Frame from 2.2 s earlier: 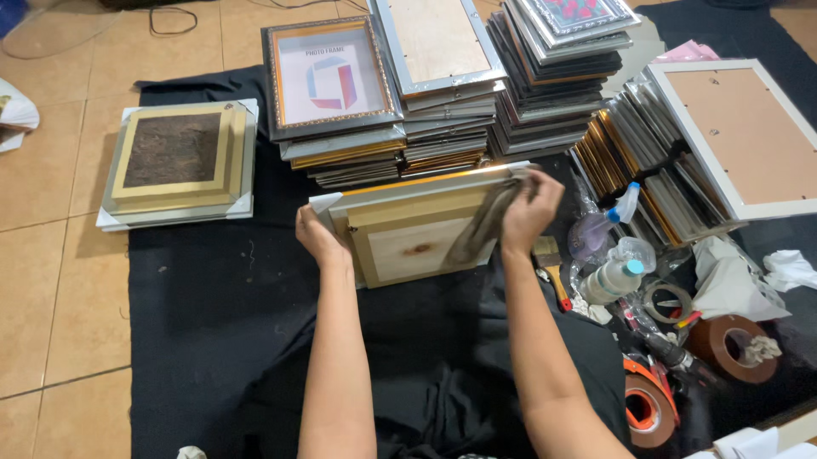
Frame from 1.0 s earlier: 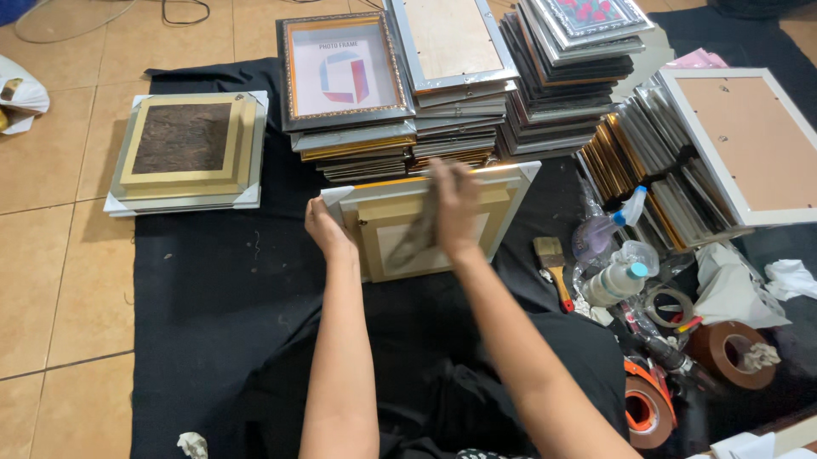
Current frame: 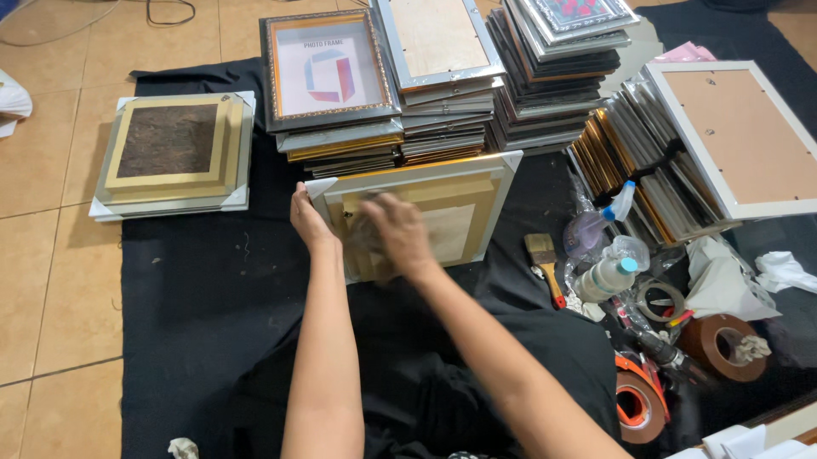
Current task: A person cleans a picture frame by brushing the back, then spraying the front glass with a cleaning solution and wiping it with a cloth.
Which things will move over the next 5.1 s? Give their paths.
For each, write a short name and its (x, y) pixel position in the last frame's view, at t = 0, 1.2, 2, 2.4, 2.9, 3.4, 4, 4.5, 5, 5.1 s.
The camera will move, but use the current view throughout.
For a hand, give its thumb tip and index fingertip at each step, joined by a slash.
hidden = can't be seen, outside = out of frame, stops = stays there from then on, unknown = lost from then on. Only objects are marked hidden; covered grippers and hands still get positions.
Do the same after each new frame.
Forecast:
grey picture frame with taped wooden back: (419, 224) (410, 212) stops
grey-brown wiping cloth: (366, 232) (382, 260) (380, 186) (408, 205) (423, 237) (443, 261) (465, 221) (396, 225) (418, 260) (414, 262)
left hand: (307, 182)/(321, 192) (311, 166)/(324, 170) (309, 164)/(320, 164) (309, 165)/(318, 164) (310, 169)/(320, 169) (310, 163)/(322, 166) (315, 162)/(326, 163) stops
right hand: (383, 217)/(363, 204) (381, 270)/(364, 269) (386, 203)/(366, 189) (413, 218)/(407, 197) (435, 242)/(417, 232) (457, 249)/(449, 233) (466, 233)/(482, 212) (363, 230)/(342, 216) (397, 272)/(376, 259) (425, 282)/(401, 267)

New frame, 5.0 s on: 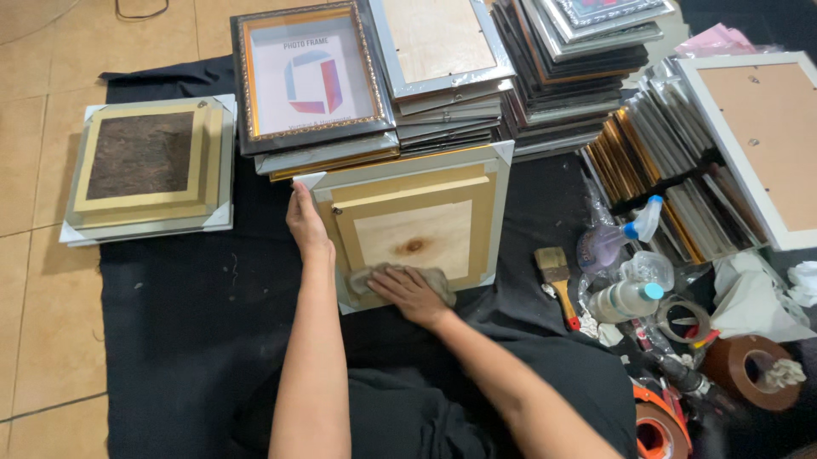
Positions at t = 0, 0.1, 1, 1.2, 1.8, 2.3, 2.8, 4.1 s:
grey picture frame with taped wooden back: (410, 231) (409, 231) (414, 237) (413, 247) (426, 259) (426, 264) (425, 260) (419, 261)
grey-brown wiping cloth: (415, 280) (410, 283) (478, 282) (456, 255) (352, 228) (359, 240) (351, 266) (546, 201)
left hand: (299, 182)/(315, 183) (299, 183)/(313, 182) (303, 190)/(312, 185) (299, 207)/(307, 199) (338, 225)/(310, 217) (358, 231)/(304, 232) (321, 243)/(307, 217) (532, 217)/(547, 193)
right hand: (392, 294)/(368, 281) (422, 306)/(396, 289) (485, 291)/(490, 275) (459, 253)/(473, 226) (370, 250)/(360, 239) (535, 185)/(523, 193) (532, 182)/(524, 194) (568, 195)/(555, 189)

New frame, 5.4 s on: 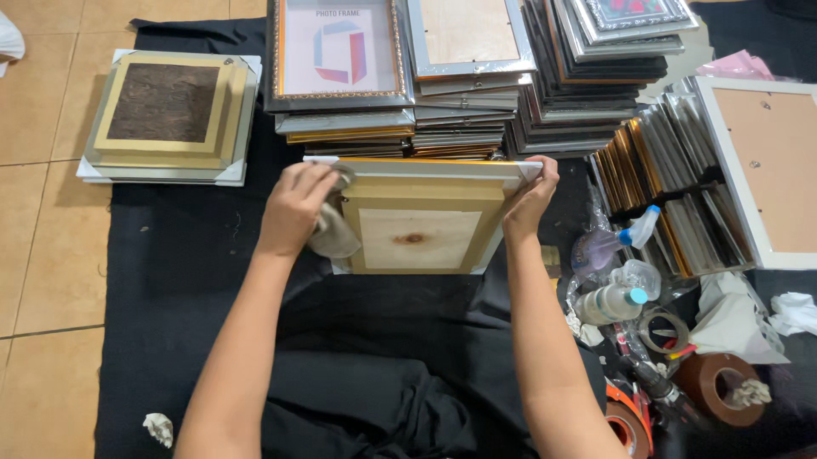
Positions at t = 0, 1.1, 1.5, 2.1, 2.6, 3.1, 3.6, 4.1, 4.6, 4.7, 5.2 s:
grey-brown wiping cloth: (332, 223) (329, 187) (335, 186) (435, 226) (377, 199) (488, 199) (489, 198) (364, 179) (419, 187) (399, 206) (317, 199)
left hand: (325, 183)/(333, 174) (331, 198)/(337, 180) (343, 214)/(338, 195) (497, 214)/(506, 200) (396, 213)/(399, 199) (485, 208)/(491, 199) (499, 211)/(510, 204) (357, 194)/(361, 181) (412, 174)/(421, 159) (365, 168)/(364, 149) (310, 170)/(312, 176)
right hand: (547, 163)/(529, 165) (549, 164)/(531, 168) (545, 161)/(530, 163) (550, 167)/(529, 168) (549, 170)/(530, 170) (551, 167)/(528, 167) (549, 162)/(536, 170) (541, 142)/(528, 154) (540, 132)/(521, 141) (542, 134)/(520, 144) (524, 186)/(516, 185)

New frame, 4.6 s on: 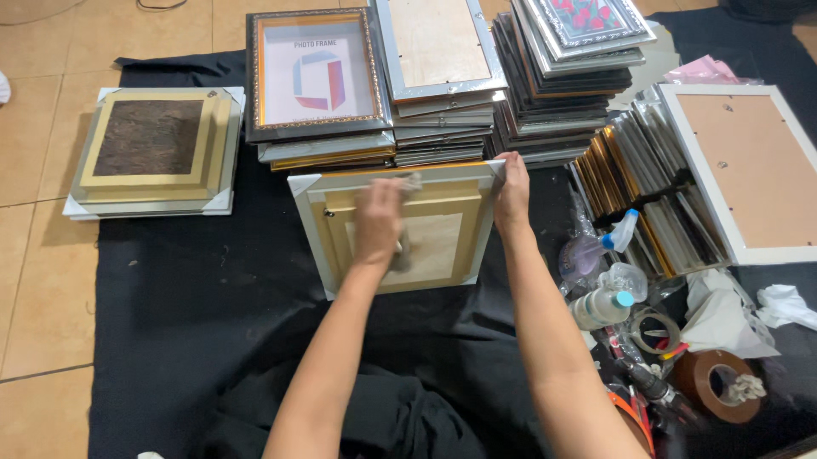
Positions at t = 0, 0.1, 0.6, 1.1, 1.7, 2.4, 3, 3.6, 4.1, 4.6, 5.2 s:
grey picture frame with taped wooden back: (401, 232) (401, 234) (403, 241) (405, 252) (405, 246) (400, 251) stops
grey-brown wiping cloth: (401, 210) (382, 231) (302, 227) (316, 250) (386, 247) (403, 252) (265, 261) (286, 269) (303, 220) (354, 200) (303, 223)
left hand: (394, 198)/(401, 184) (346, 196)/(344, 178) (293, 199)/(296, 204) (297, 208)/(297, 216) (470, 219)/(486, 203) (478, 223)/(490, 207) (310, 226)/(323, 220) (317, 233)/(323, 215) (318, 230)/(325, 213) (361, 215)/(372, 207) (301, 240)/(311, 221)
right hand: (515, 151)/(497, 159) (517, 153)/(497, 162) (504, 203)/(497, 201) (512, 208)/(492, 204) (508, 201)/(493, 207) (503, 203)/(489, 211) stops

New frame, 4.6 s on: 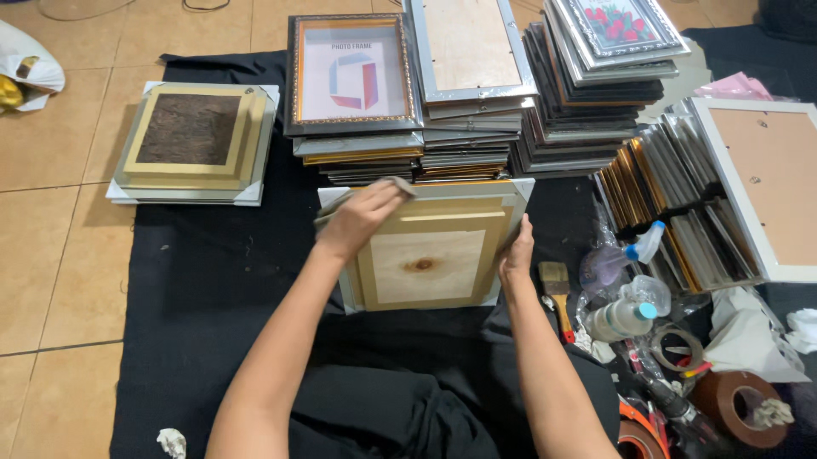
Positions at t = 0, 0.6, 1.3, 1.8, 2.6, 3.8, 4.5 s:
grey picture frame with taped wooden back: (424, 249) (423, 248) (444, 240) (423, 226) (435, 237) (424, 236) (425, 236)
grey-brown wiping cloth: (383, 191) (333, 211) (341, 243) (338, 190) (377, 190) (464, 178) (470, 184)
left hand: (390, 206)/(400, 199) (330, 228)/(341, 211) (348, 232)/(348, 228) (439, 171)/(429, 172) (467, 187)/(455, 186) (493, 188)/(508, 175) (472, 179)/(471, 149)
right hand: (526, 207)/(513, 215) (525, 207)/(511, 214) (550, 221)/(530, 220) (468, 266)/(461, 263) (546, 172)/(538, 174) (549, 172)/(520, 165) (542, 171)/(517, 166)

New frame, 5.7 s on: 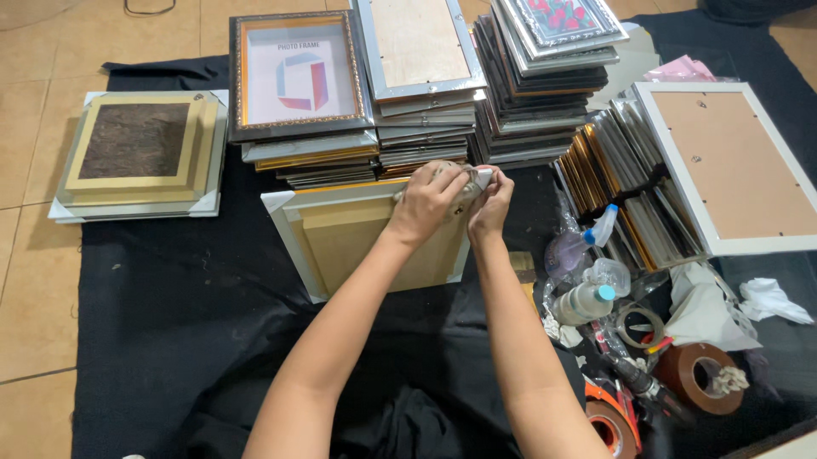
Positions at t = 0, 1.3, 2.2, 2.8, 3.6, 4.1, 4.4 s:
grey-brown wiping cloth: (462, 189) (351, 209) (347, 207) (415, 184) (268, 198) (269, 219) (332, 218)
left hand: (458, 186)/(467, 175) (353, 216)/(360, 203) (362, 222)/(355, 199) (429, 194)/(437, 176) (277, 214)/(283, 193) (276, 239)/(275, 215) (365, 223)/(366, 205)

